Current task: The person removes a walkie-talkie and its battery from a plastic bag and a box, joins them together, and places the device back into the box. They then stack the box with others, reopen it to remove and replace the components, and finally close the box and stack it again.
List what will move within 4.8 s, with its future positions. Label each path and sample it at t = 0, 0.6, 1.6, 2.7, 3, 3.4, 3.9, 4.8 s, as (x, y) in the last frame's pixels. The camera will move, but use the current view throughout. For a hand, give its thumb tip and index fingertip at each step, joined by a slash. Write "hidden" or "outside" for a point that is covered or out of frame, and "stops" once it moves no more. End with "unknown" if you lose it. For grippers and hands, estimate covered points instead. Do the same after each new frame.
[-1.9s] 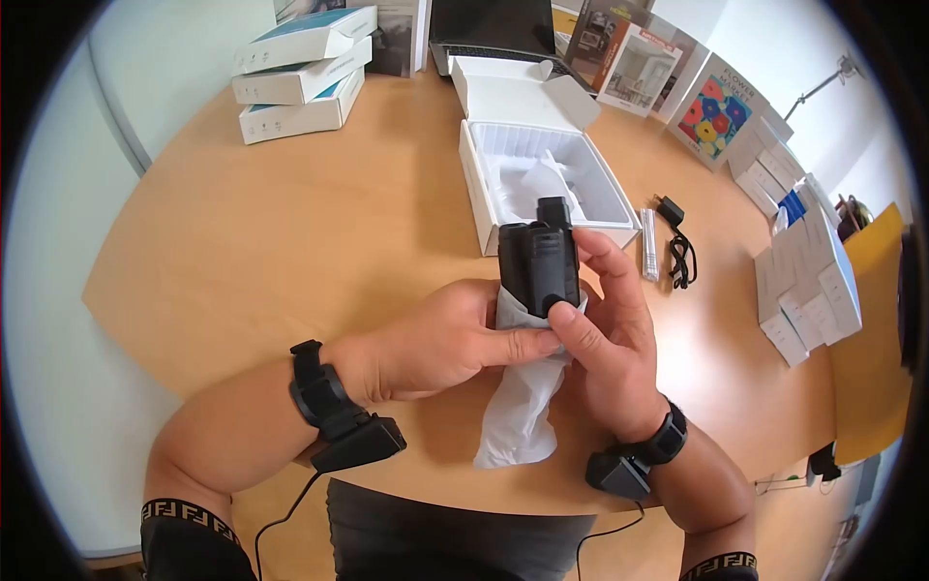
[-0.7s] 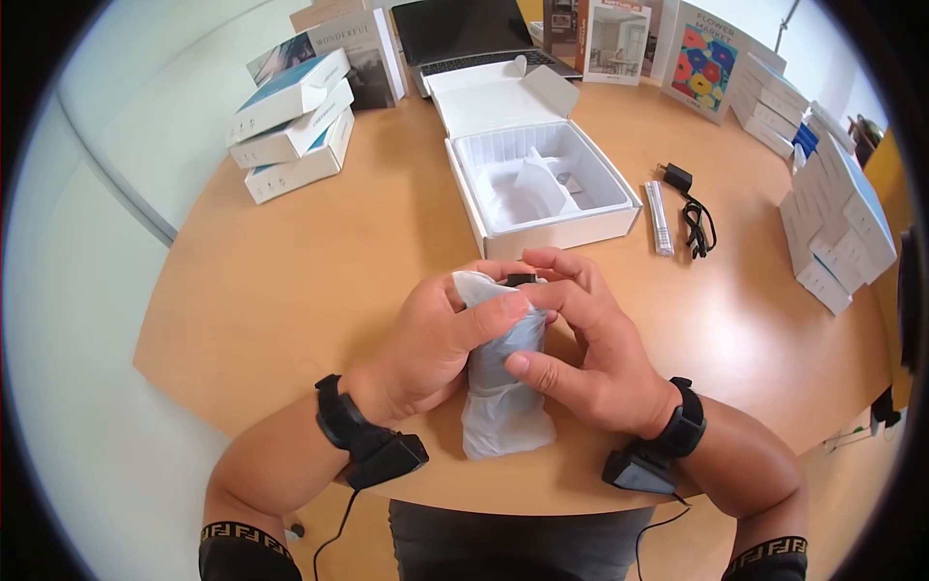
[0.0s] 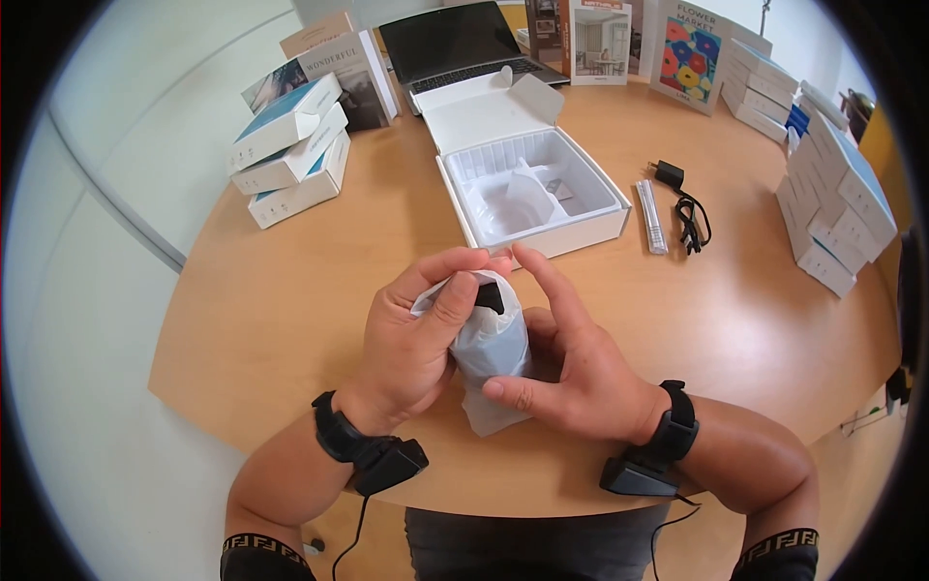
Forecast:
black walkie-talkie: (491, 334) (541, 317) (510, 326) (516, 339) (527, 346) (513, 329) (495, 314) (467, 192)
translucent white plastic bag: (489, 349) (541, 314) (527, 295) (524, 323) (529, 332) (512, 319) (493, 304) (464, 188)
left hand: (466, 282)/(483, 256) (517, 351)/(523, 254) (522, 365)/(532, 290) (550, 382)/(515, 253) (551, 393)/(528, 277) (547, 382)/(532, 290) (542, 359)/(505, 255) (503, 304)/(472, 244)
right hand: (492, 389)/(520, 250) (525, 359)/(548, 229) (593, 245)/(563, 226) (564, 269)/(555, 261) (576, 255)/(561, 246) (565, 269)/(550, 254) (514, 326)/(517, 280) (545, 144)/(561, 88)

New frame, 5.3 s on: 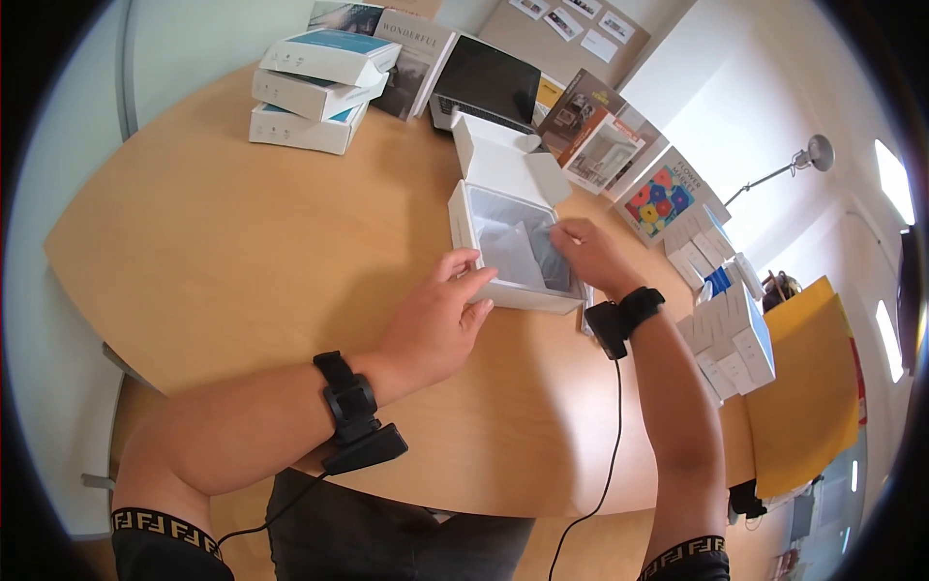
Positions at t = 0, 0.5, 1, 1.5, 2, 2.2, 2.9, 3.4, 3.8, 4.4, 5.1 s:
black power adapter with cable: (613, 309) (613, 309) (613, 318) (620, 326) (603, 315) (604, 315) (598, 215) (506, 225) (510, 227) (509, 220) (539, 242)
slim white packet: (588, 308) (588, 308) (588, 308) (588, 308) (590, 315) (595, 319) (577, 210) (506, 206) (507, 207) (507, 229) (516, 242)
right hand: (549, 240)/(548, 232) (598, 270)/(603, 256) (608, 294)/(611, 293) (637, 313)/(635, 330) (586, 311)/(597, 298) (586, 316)/(593, 298) (588, 229)/(586, 206) (535, 225)/(519, 201) (530, 209)/(520, 207) (532, 220)/(517, 222) (571, 203)/(566, 197)

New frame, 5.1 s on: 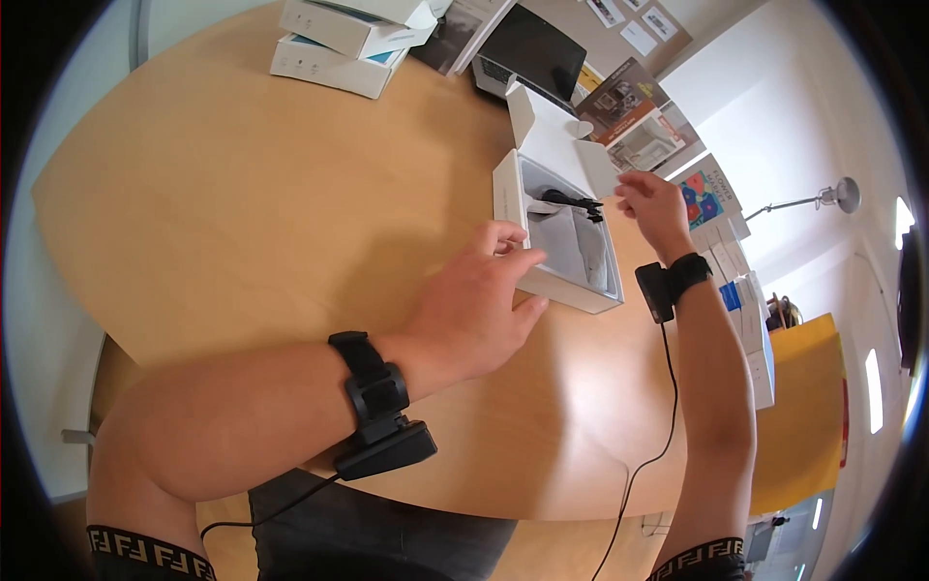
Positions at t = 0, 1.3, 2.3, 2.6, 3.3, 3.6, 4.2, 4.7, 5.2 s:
white and teal cardboard box: (557, 229) (574, 280) (540, 264) (543, 264) (551, 234) (569, 223) (570, 231) stops
left hand: (536, 303)/(535, 259) (536, 317)/(528, 294) (559, 225)/(556, 182) (575, 245)/(571, 196) (497, 263)/(541, 198) (528, 255)/(544, 183) (525, 225)/(511, 207) stops
right hand: (619, 193)/(612, 184) (657, 266)/(642, 243) (619, 268)/(613, 248) (614, 266)/(612, 248) (619, 261)/(606, 237) (625, 270)/(613, 246) (624, 274)/(609, 265) (621, 270)/(609, 262) (628, 267)/(608, 258)

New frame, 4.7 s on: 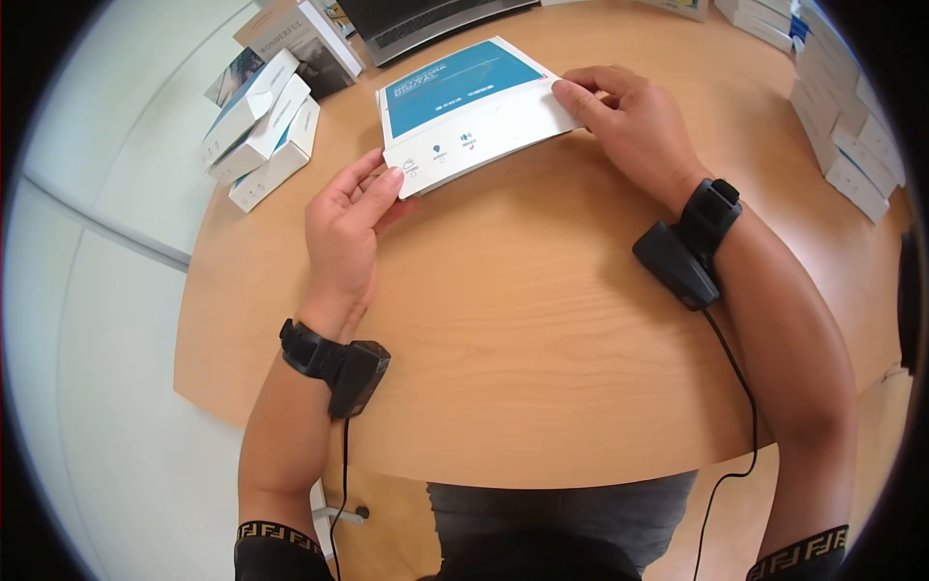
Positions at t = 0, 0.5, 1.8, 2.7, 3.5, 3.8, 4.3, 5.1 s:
white and teal cardboard box: (467, 113) (469, 113) (474, 144) (460, 116) (559, 101) (607, 125) (581, 117) (648, 129)
left hand: (387, 167)/(393, 152) (380, 169)/(393, 151) (389, 170)/(395, 158) (400, 190)/(392, 169) (451, 218)/(457, 171) (454, 221)/(458, 173) (490, 259)/(499, 191) (486, 268)/(508, 186)
right hand: (562, 89)/(565, 90) (566, 79)/(567, 87) (565, 92)/(550, 114) (553, 145)/(548, 116) (675, 151)/(659, 103) (732, 175)/(729, 118) (645, 124)/(675, 157) (746, 119)/(728, 124)

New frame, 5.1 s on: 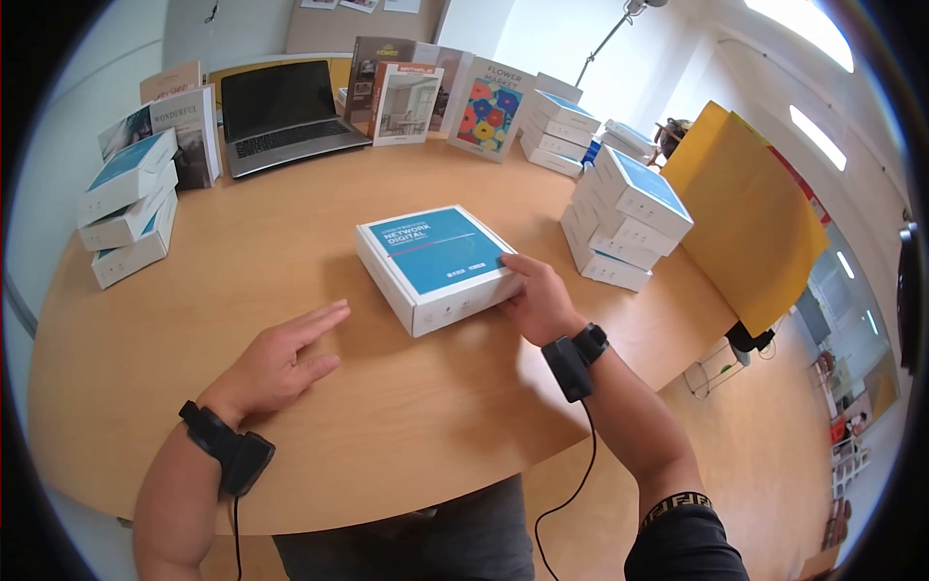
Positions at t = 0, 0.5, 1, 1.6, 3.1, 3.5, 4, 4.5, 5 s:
white and teal cardboard box: (437, 264) (599, 150) (650, 172) (651, 175) (490, 153) (381, 135) (364, 132) (236, 169) (102, 250)
stack of white and teal boxes: (629, 212) (629, 212) (629, 212) (629, 212) (457, 249) (369, 248) (344, 256) (215, 311) (128, 359)
white and teal cardboard box: (607, 266) (607, 266) (607, 266) (607, 266) (451, 313) (378, 322) (365, 282) stops
left hand: (332, 366)/(344, 310) (333, 358)/(339, 316) (329, 352)/(338, 325) (328, 347)/(335, 335) (299, 308)/(306, 282) (224, 258)/(262, 246) (212, 198)/(284, 195) (83, 269)/(143, 234) (69, 348)/(73, 317)
right hand: (509, 253)/(497, 257) (673, 177)/(662, 177) (694, 187)/(691, 196) (669, 249)/(642, 248) (502, 247)/(487, 247) (422, 240)/(412, 241) (430, 212)/(418, 200) (315, 300)/(300, 266) (165, 266)/(157, 276)

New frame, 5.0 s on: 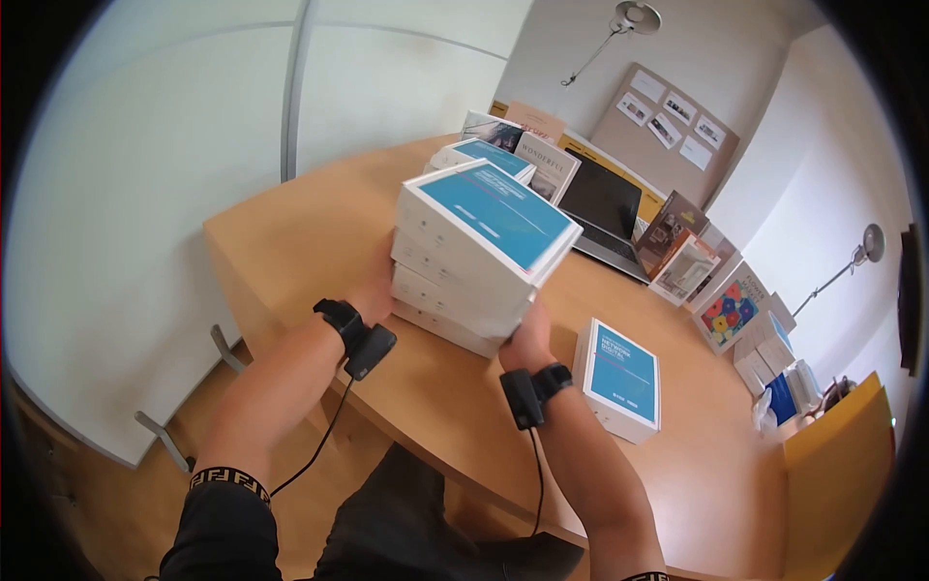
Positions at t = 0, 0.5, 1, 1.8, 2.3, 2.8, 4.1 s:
white and teal cardboard box: (486, 221) (455, 202) stops
stack of white and teal boxes: (457, 298) (431, 278) (433, 267) (432, 256) stops
left hand: (410, 244)/(422, 229) (368, 216)/(392, 214) (378, 202)/(377, 200) (391, 248)/(380, 224) (590, 364)/(587, 353) (593, 383)/(598, 359) (579, 340)/(586, 335)
right hand: (532, 278)/(509, 272) (507, 284)/(491, 276) (459, 282)/(484, 270) (466, 343)/(480, 321) (584, 448)/(574, 436) (634, 423)/(650, 390) (657, 422)/(654, 405)

